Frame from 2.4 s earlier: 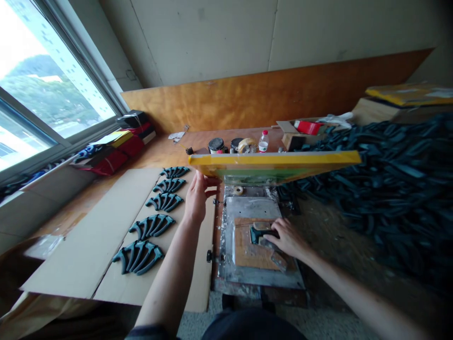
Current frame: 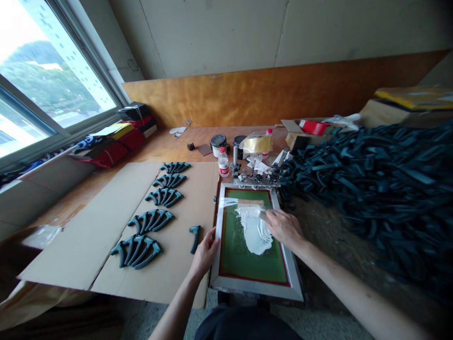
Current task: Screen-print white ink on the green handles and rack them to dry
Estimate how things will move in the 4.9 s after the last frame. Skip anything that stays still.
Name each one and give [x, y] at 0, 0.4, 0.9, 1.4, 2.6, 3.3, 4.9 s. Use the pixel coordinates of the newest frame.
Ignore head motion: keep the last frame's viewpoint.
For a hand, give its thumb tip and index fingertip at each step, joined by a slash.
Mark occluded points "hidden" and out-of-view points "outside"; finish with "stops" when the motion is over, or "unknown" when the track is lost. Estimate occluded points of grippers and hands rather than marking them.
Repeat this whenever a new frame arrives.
yellow-edged screen printing frame: [253, 240] [253, 241] [253, 240] [273, 179] [264, 179] [259, 239] [273, 199]
ink-covered squeegee: [265, 217] [268, 251] [264, 230] [259, 164] stops
green plastic handle: hidden hidden hidden [264, 236] [188, 234] [190, 238] [190, 238]
green plastic handle: hidden hidden hidden hidden [307, 204] hidden [263, 235]
left hand: [218, 237]/[216, 230] [218, 238]/[217, 231] [220, 237]/[216, 230] [202, 174]/[215, 178] [192, 237]/[189, 238] [209, 217]/[217, 216] [201, 181]/[214, 185]
right hand: [269, 219]/[268, 220] [274, 250]/[271, 256] [264, 236]/[257, 231] [285, 208]/[287, 211] [307, 208]/[304, 203] unknown

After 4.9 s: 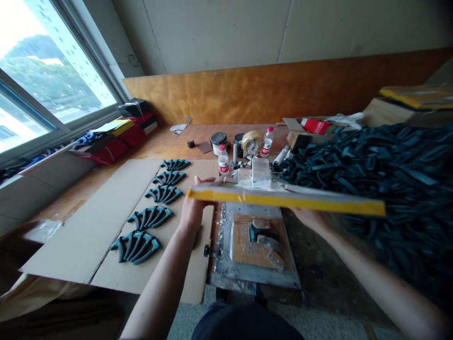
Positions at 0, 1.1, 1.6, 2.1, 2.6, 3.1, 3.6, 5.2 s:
yellow-edged screen printing frame: [273, 197] [278, 164] [278, 164] [265, 235] [252, 238] [253, 239] [273, 199] [285, 165]
ink-covered squeegee: [261, 172] [261, 172] [261, 172] [261, 172] [265, 246] [268, 239] [263, 170] hidden
green plastic handle: [262, 233] hidden [183, 240] stops
right hand: [282, 202]/[286, 204] [379, 214]/[364, 214] [276, 235]/[262, 230] [291, 205]/[286, 199] [271, 241]/[265, 244] [264, 239]/[261, 240] [281, 208]/[285, 209] unknown

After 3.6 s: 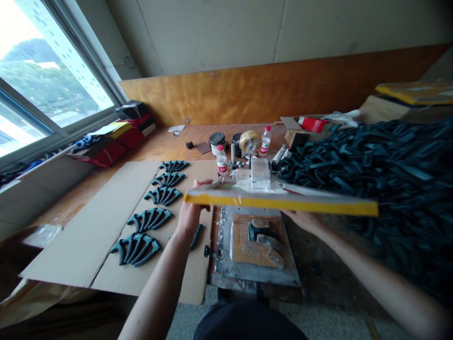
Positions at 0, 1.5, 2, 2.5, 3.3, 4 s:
yellow-edged screen printing frame: [269, 198] [281, 164] [281, 164] [281, 164] [251, 239] [250, 239]
ink-covered squeegee: [260, 170] hidden hidden hidden [256, 211] [262, 231]
green plastic handle: [262, 232] hidden [174, 241] [177, 244] stops

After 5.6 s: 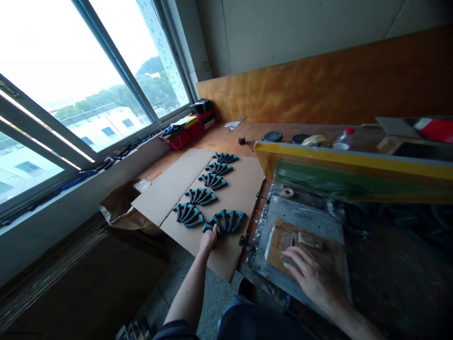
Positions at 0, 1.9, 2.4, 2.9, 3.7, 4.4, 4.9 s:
green plastic handle: [292, 259] [315, 269] hidden hidden hidden hidden hidden
bunch of green handles: hidden hidden hidden hidden outside outside [451, 262]
right hand: [287, 263]/[282, 256] outside outside outside unknown

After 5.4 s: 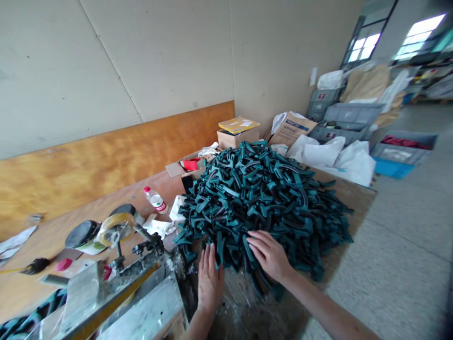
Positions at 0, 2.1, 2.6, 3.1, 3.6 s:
yellow-edged screen printing frame: [106, 307] outside outside outside outside
ink-covered squeegee: [84, 293] [84, 293] outside outside outside
left hand: [217, 267]/[215, 247] outside outside outside outside
right hand: [254, 250]/[247, 244] [166, 300]/[169, 284] outside outside outside

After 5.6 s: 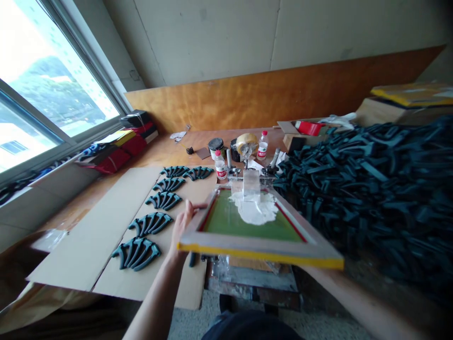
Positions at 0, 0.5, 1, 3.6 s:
yellow-edged screen printing frame: [253, 222] [248, 241] stops
ink-covered squeegee: [251, 183] [249, 222] [254, 251] [249, 196]
left hand: [195, 205]/[207, 208] [212, 240]/[209, 232] [212, 240]/[211, 233] [203, 225]/[209, 223]
right hand: [268, 239]/[258, 234] [255, 226]/[252, 228] [261, 245]/[255, 246] unknown

